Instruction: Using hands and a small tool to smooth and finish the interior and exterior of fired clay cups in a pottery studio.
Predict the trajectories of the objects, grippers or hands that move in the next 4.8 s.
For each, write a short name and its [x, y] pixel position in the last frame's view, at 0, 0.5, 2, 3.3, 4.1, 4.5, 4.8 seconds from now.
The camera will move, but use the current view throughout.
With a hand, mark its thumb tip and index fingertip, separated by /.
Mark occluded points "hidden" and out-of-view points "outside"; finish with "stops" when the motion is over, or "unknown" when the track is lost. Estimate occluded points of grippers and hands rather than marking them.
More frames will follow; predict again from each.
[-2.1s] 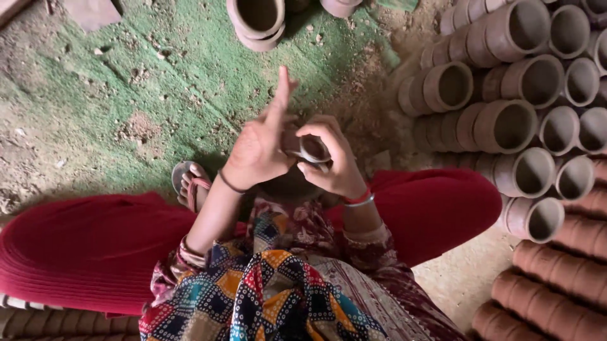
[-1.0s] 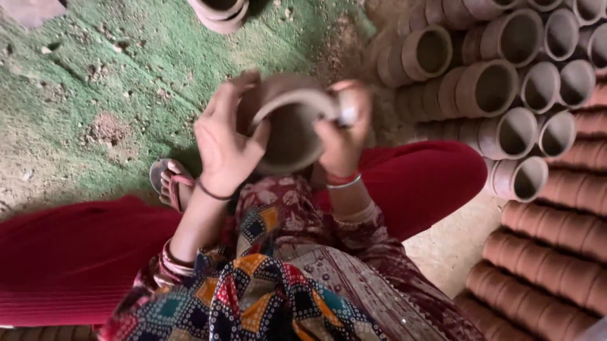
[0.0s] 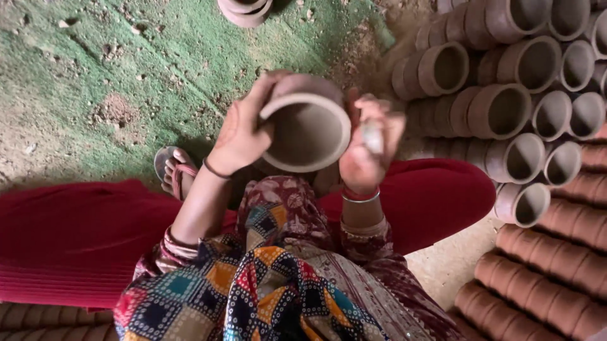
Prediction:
wide clay pot: [303, 123] [313, 127] [306, 125] [269, 115] [275, 112] [310, 129] [291, 125]
small metal ring scraper: [372, 138] [365, 134] hidden [300, 148] [336, 122] [363, 126] [314, 145]
left hand: [267, 125]/[283, 77] [274, 131]/[280, 76] [259, 117]/[267, 140] [263, 115]/[257, 123] [225, 98]/[236, 128] [302, 135]/[294, 149] [287, 122]/[286, 147]
right hand: [348, 144]/[366, 116] [362, 141]/[371, 109] [293, 145]/[300, 112] [281, 146]/[307, 120] [326, 129]/[326, 104] [361, 130]/[375, 94] [295, 157]/[321, 112]

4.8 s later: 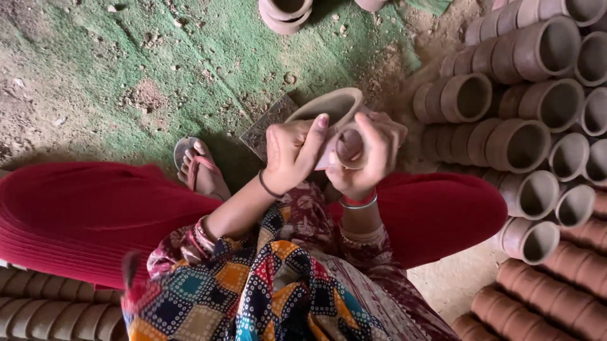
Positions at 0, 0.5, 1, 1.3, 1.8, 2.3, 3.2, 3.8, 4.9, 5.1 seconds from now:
wide clay pot: [327, 123] [312, 114] [307, 108] [307, 112] [317, 121] [318, 125] [316, 151] [314, 144] [309, 138] [297, 122]
small metal ring scraper: [350, 146] [345, 142] [344, 161] [322, 149] [341, 149] [331, 149] [376, 147] hidden [365, 141] [355, 138]
left hand: [325, 120]/[318, 144] [318, 117]/[308, 141] [275, 95]/[276, 132] [261, 88]/[270, 123] [291, 104]/[286, 140] [302, 114]/[294, 146] [255, 154]/[301, 128] [341, 172]/[375, 109] [321, 200]/[333, 170] [322, 180]/[330, 154]
right hand: [330, 155]/[362, 115] [319, 146]/[353, 113] [321, 163]/[348, 131] [305, 152]/[330, 123] [319, 155]/[353, 113] [334, 147]/[348, 116] [367, 172]/[361, 129] [371, 142]/[343, 110] [360, 160]/[356, 120] [365, 149]/[352, 112]

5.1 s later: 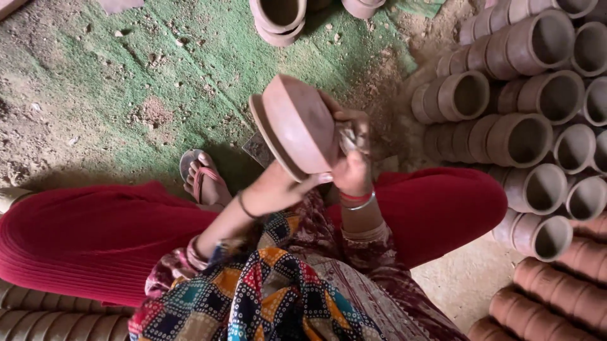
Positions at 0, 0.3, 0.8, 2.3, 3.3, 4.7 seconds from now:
wide clay pot: [294, 128] [264, 119] [266, 113] [341, 139] [328, 150] [502, 90]
small metal ring scraper: [349, 140] [364, 135] [327, 158] [400, 122] [373, 120] [303, 121]
left hand: [323, 184]/[329, 157] [245, 156]/[278, 114] [256, 159]/[284, 119] [326, 165]/[329, 162] [323, 153]/[304, 160] [298, 126]/[301, 104]
right hand: [358, 150]/[345, 115] [361, 141]/[359, 112] [309, 173]/[338, 133] [394, 140]/[409, 102] [377, 128]/[372, 101] [462, 98]/[481, 107]

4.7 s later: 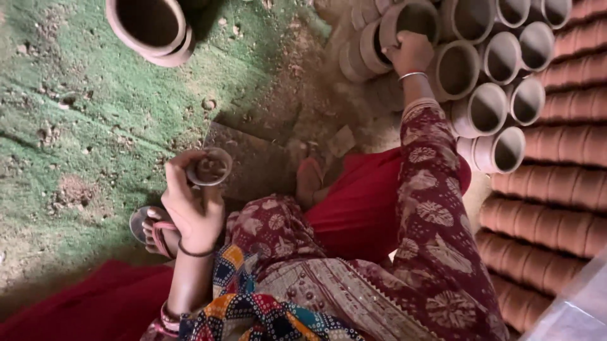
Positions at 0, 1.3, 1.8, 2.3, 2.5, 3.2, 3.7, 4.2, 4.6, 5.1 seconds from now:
wide clay pot: [410, 28] [393, 78] stops
small metal ring scraper: [209, 167] [265, 190] [268, 182] [272, 173] [266, 161] [284, 145] [237, 193] [281, 171] [289, 160] [299, 152]
wide clay pot: hidden hidden hidden outside [103, 93] [222, 151] [231, 210] [228, 192] [237, 174] [238, 171]
left hand: [207, 173]/[196, 153] [16, 18]/outside unknown
right hand: [381, 46]/[402, 48] [273, 189]/[268, 185] [282, 195]/[286, 192] [276, 173]/[268, 166] [276, 155]/[261, 154] [288, 161]/[288, 112] [230, 201]/[226, 180] [264, 174]/[273, 146] [269, 162]/[282, 136] [291, 161]/[292, 135]

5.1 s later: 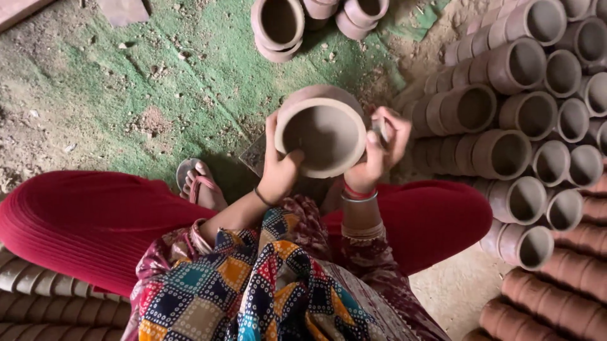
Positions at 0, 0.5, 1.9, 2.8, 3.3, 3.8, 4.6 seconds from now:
small metal ring scraper: [381, 132] [383, 144] [402, 129] [323, 122] [279, 117] [265, 143] [276, 155]
wide clay pot: [320, 132] [326, 135] [339, 130] [266, 133] [222, 136] [233, 170] [246, 190]
left hand: [298, 157]/[285, 109] [293, 150]/[287, 96] [219, 293]/[230, 264] [190, 215]/[176, 194] [214, 165]/[166, 134] [218, 182]/[182, 136] [230, 156]/[182, 124]
right hand: [372, 135]/[381, 117] [375, 147]/[383, 127] [374, 135]/[407, 108] [289, 134]/[310, 92] [260, 128]/[271, 94] [256, 153]/[260, 118] [251, 172]/[261, 137]

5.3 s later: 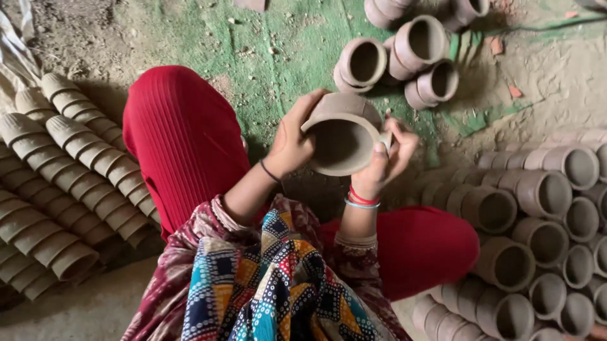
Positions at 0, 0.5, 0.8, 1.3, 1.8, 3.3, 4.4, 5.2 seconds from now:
small metal ring scraper: [385, 142] [350, 137] [387, 147] [391, 140] [401, 134] [404, 130] hidden [360, 149]
wide clay pot: [341, 134] [311, 155] [339, 136] [346, 135] [343, 129] [354, 121] [360, 126] [336, 140]
left hand: [307, 130]/[324, 91] [308, 131]/[314, 111] [317, 131]/[320, 91] [312, 139]/[322, 97] [313, 141]/[316, 97] [337, 149]/[322, 90] [341, 158]/[332, 88] [334, 140]/[319, 150]
right hand: [383, 144]/[396, 128] [333, 144]/[339, 127] [361, 143]/[388, 130] [389, 141]/[392, 120] [405, 142]/[402, 123] [379, 130]/[411, 112] [389, 129]/[388, 106] [342, 148]/[372, 122]

